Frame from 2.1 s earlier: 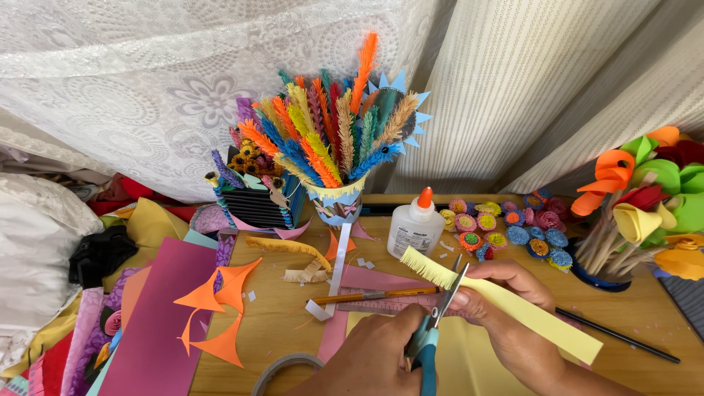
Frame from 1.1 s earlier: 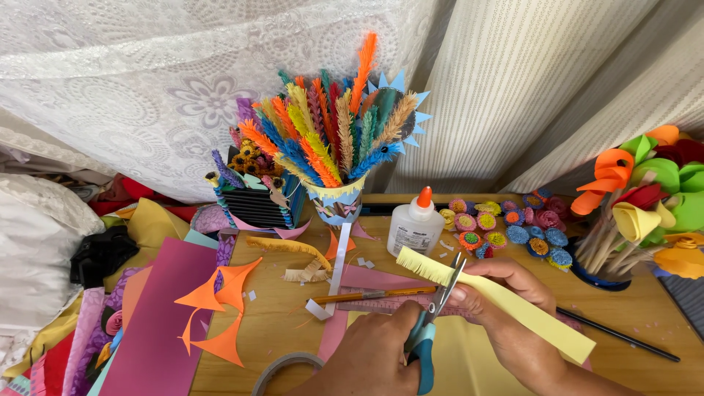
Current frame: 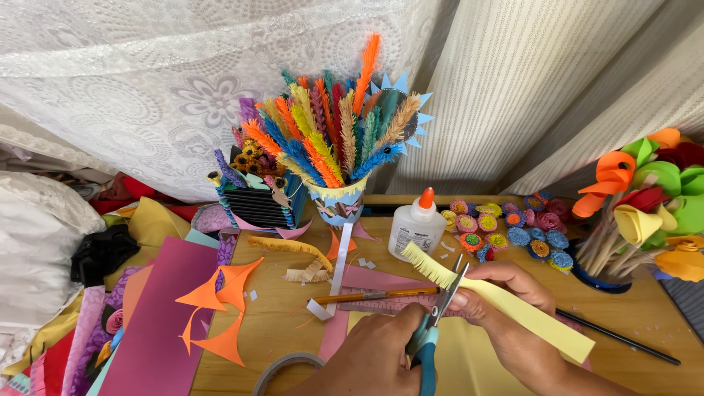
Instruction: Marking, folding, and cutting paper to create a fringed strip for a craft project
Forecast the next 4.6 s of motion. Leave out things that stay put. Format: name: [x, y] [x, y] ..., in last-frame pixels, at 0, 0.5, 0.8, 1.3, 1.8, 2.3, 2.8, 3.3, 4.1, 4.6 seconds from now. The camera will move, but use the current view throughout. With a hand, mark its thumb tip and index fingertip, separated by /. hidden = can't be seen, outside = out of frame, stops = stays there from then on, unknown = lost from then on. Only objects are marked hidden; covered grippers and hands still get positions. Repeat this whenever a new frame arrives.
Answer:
pale yellow fringed paper strip: [496, 296] [494, 296] [491, 296] [492, 295] [490, 293] [488, 291] stops

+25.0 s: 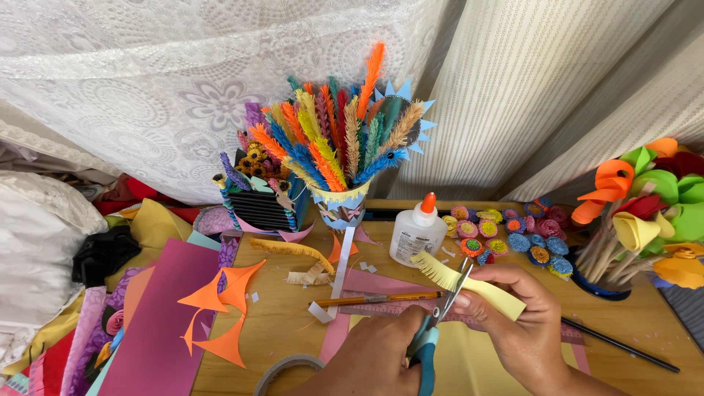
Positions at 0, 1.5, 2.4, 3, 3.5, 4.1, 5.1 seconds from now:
left hand: [410, 365]/[413, 342] [415, 366]/[427, 335] [416, 364]/[448, 307] [424, 363]/[459, 308] [420, 360]/[460, 303] [414, 363]/[448, 305] [405, 368]/[432, 306]

